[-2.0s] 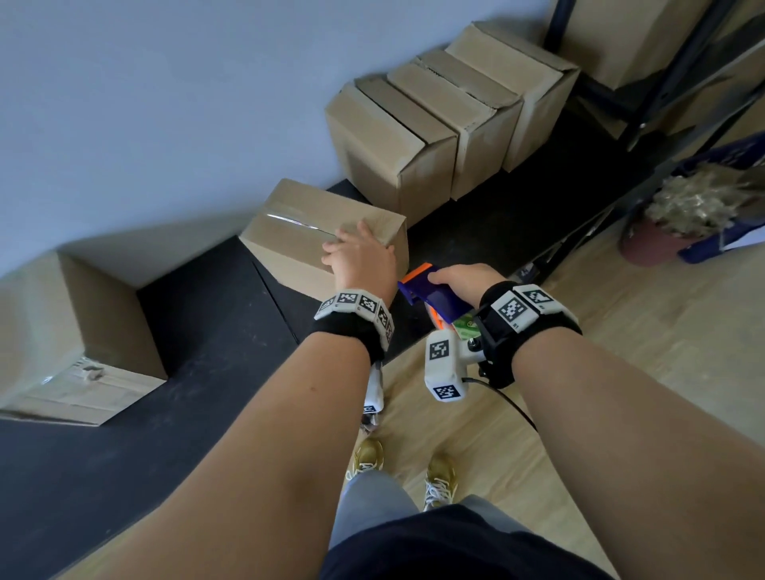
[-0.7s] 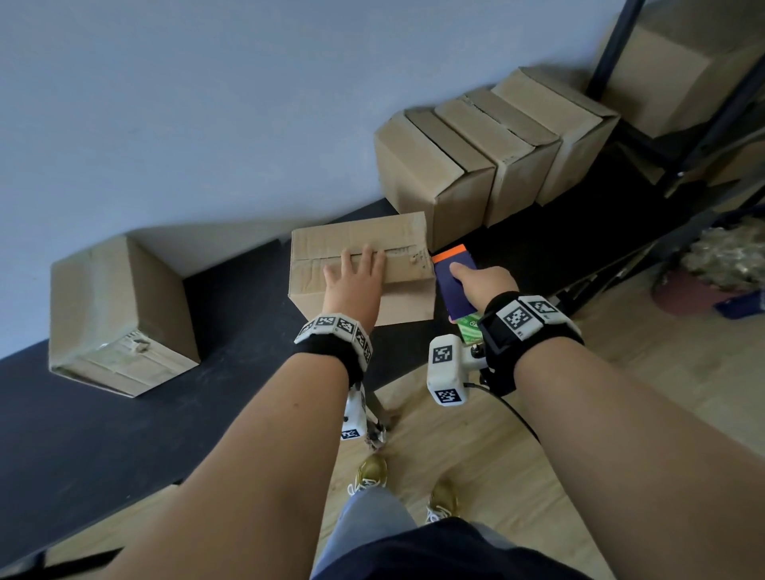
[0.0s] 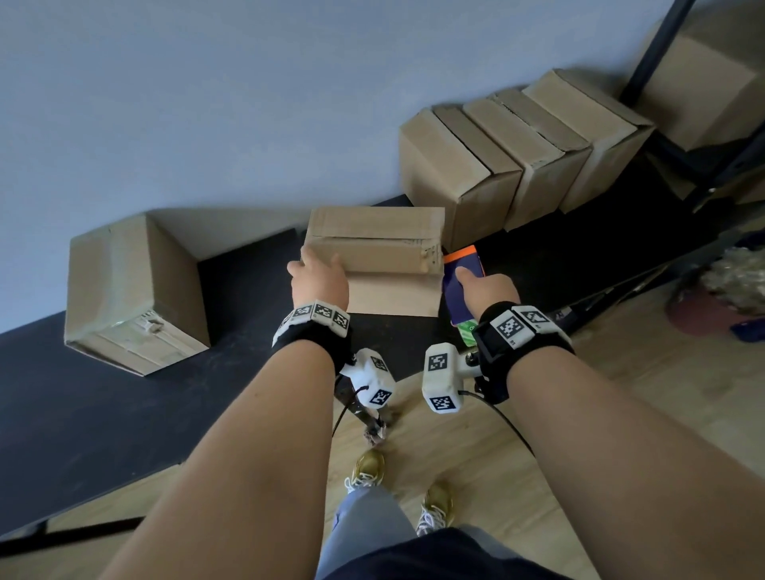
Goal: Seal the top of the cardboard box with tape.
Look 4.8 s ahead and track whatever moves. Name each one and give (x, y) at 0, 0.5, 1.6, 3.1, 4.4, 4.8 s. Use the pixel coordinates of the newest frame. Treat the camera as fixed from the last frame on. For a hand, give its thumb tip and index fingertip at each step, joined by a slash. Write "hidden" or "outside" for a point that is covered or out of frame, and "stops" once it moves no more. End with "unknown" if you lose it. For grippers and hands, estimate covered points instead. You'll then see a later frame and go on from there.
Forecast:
brown cardboard box: (377, 258) (318, 271) (309, 258) stops
blue and orange tape dispenser: (464, 287) (418, 269) (393, 222) (397, 251) (396, 259) (420, 292)
left hand: (333, 258)/(309, 255) (285, 285)/(266, 294) (360, 179)/(361, 199) (360, 192)/(356, 200) (355, 224)/(362, 201) (357, 224)/(363, 203)
right hand: (461, 266)/(476, 292) (410, 253)/(426, 278) (386, 201)/(405, 239) (384, 221)/(412, 249) (396, 236)/(412, 258) (421, 271)/(438, 286)

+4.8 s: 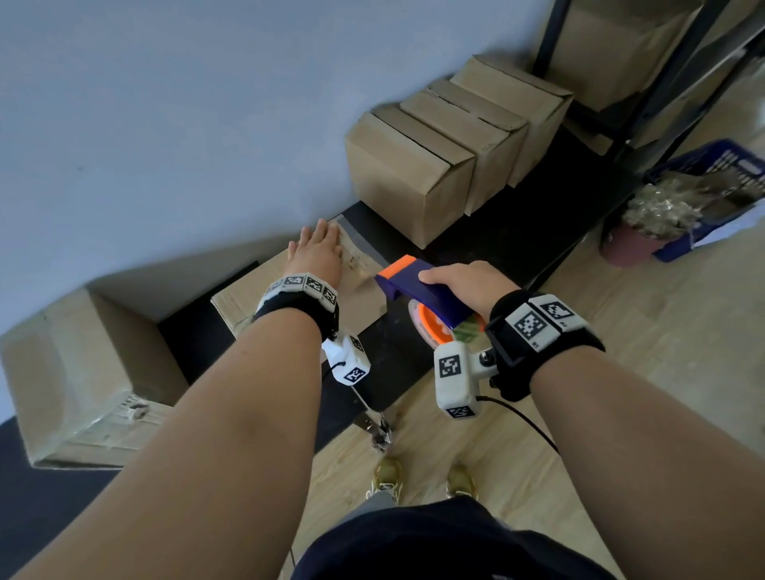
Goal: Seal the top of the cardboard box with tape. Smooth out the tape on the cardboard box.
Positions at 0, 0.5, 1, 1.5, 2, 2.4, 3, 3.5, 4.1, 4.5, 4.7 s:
brown cardboard box: (301, 295) (301, 295) (301, 295) (301, 295) (301, 295) (301, 295) (301, 295) (301, 295) (304, 290) (329, 252) (337, 243)
blue and orange tape dispenser: (424, 297) (441, 301) (431, 288) (443, 279) (439, 272) (422, 274) (442, 312) (424, 258) (404, 279) stops
left hand: (333, 243)/(332, 221) (370, 253)/(332, 223) (369, 251)/(337, 224) (374, 255)/(338, 227) (373, 254)/(338, 226) (372, 255)/(338, 227) (372, 254)/(337, 228) (358, 249)/(333, 223) (383, 274)/(343, 233) (370, 287)/(381, 239) (337, 284)/(369, 241)
right hand: (421, 276)/(438, 287) (420, 288)/(440, 298) (415, 285)/(439, 295) (413, 277)/(422, 298) (411, 271)/(436, 276) (410, 269)/(423, 279) (438, 306)/(452, 319) (429, 293)/(430, 276) (432, 245)/(435, 246) (425, 241)/(426, 244) (399, 244)/(396, 234)

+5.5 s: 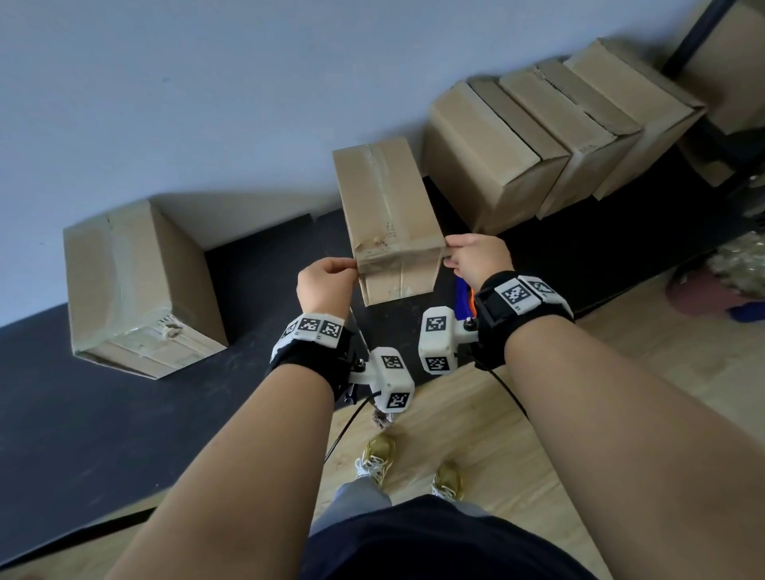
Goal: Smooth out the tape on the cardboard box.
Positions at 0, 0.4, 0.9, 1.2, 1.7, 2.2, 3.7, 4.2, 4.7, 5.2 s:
brown cardboard box: (388, 219) (394, 216) (394, 216) (394, 216) (394, 216) (394, 212) (395, 204) (394, 205) (394, 207) (356, 235)
left hand: (355, 272)/(360, 265) (358, 265)/(359, 265) (359, 262)/(357, 263) (360, 251)/(359, 266) (374, 251)/(351, 258) (377, 251)/(359, 247) (397, 243)/(368, 232) (365, 251)/(366, 243) (362, 249)/(367, 240) (306, 247)/(302, 237)
right hand: (457, 259)/(441, 243) (447, 256)/(442, 245) (448, 251)/(448, 249) (449, 238)/(447, 244) (431, 245)/(449, 246) (443, 260)/(452, 251) (433, 241)/(442, 233) (448, 241)/(443, 239) (446, 246)/(440, 238) (417, 249)/(401, 252)

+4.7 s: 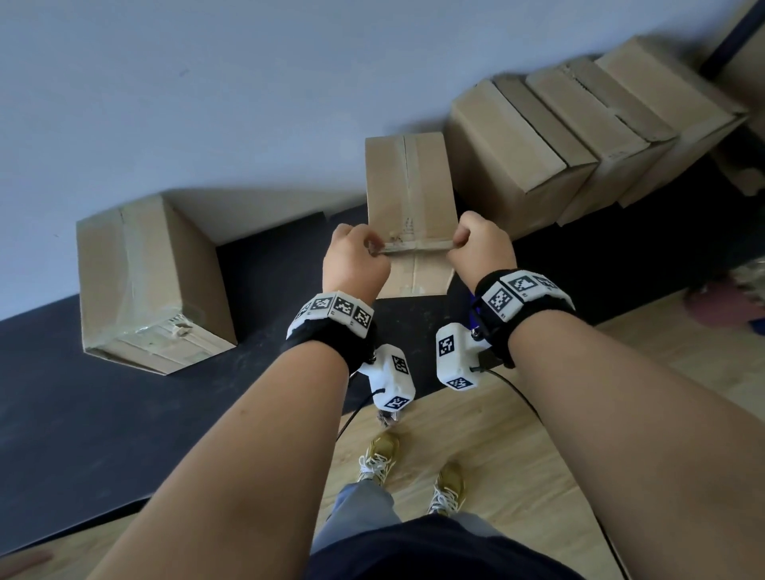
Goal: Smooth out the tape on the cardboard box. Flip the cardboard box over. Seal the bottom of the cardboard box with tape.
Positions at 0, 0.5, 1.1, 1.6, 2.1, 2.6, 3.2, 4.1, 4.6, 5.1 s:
brown cardboard box: (411, 213) (370, 239) (364, 238) (367, 252) (386, 259) (388, 253) (387, 266) (393, 269) stops
blue and orange tape dispenser: (475, 317) (475, 317) (475, 317) (475, 317) (475, 317) (496, 289) (518, 274) (525, 221) (482, 206) (519, 209)
left hand: (376, 254)/(382, 244) (319, 250)/(315, 238) (372, 272)/(372, 242) (351, 285)/(359, 254) (394, 288)/(384, 259) (416, 291)/(411, 241) (424, 281)/(404, 247) (434, 168)/(440, 190) (401, 178)/(404, 175) (423, 139)/(415, 152)
right hand: (463, 253)/(457, 246) (433, 256)/(417, 259) (464, 218)/(455, 202) (443, 244)/(443, 211) (495, 272)/(500, 270) (468, 306)/(489, 311) (514, 253)/(513, 276) (504, 191)/(502, 216) (472, 180)/(485, 208) (511, 182)/(523, 211)

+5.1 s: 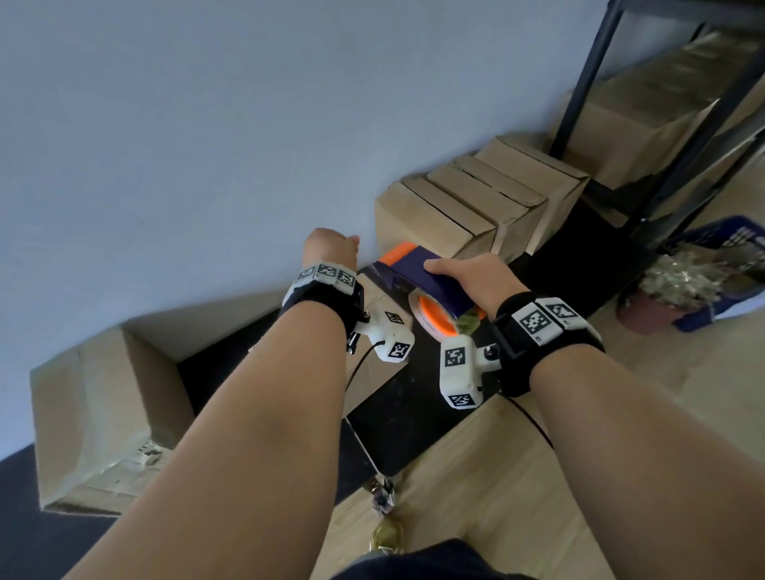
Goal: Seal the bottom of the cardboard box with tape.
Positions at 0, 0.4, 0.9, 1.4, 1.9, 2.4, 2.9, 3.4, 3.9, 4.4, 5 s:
blue and orange tape dispenser: (428, 288) (427, 307) (426, 313) (426, 313) (430, 314) (434, 322) (449, 334) (477, 359) (464, 365) (481, 370) (467, 366)
left hand: (353, 239)/(350, 249) (345, 243)/(346, 257) (354, 270)/(346, 281) (355, 275)/(345, 269) (357, 274)/(360, 272) (384, 324)/(374, 287) (384, 350)/(374, 285) (385, 350)/(375, 287) (392, 344)/(376, 286) (402, 334)/(376, 288) (414, 318)/(377, 289)
right hand: (426, 262)/(442, 282) (424, 287)/(440, 304) (427, 295)/(443, 311) (427, 295)/(443, 312) (424, 296)/(446, 312) (426, 299)/(445, 312) (436, 310)/(452, 323) (461, 333)/(476, 343) (451, 346)/(465, 360) (465, 351)/(477, 363) (453, 347)/(465, 359)

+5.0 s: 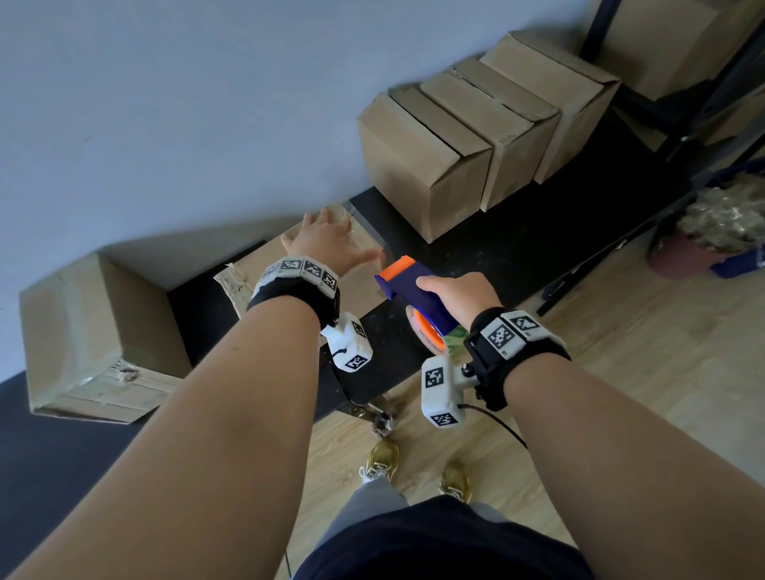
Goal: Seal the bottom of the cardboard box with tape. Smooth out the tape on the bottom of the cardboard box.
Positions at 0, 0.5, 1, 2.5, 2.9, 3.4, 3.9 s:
brown cardboard box: (305, 281) (305, 281) (305, 281) (346, 252) stops
blue and orange tape dispenser: (420, 299) (412, 292) (455, 270) (431, 317) stops
left hand: (382, 249)/(350, 218) (380, 249)/(349, 215) (384, 254)/(348, 214) (312, 302)/(318, 280) (311, 299)/(317, 276) (312, 301)/(319, 272) (334, 293)/(317, 276)
right hand: (418, 280)/(433, 294) (410, 269)/(424, 284) (447, 281)/(454, 267) (415, 261)/(386, 252) (411, 271)/(392, 257) (411, 273)/(393, 262) (394, 274)/(392, 263)

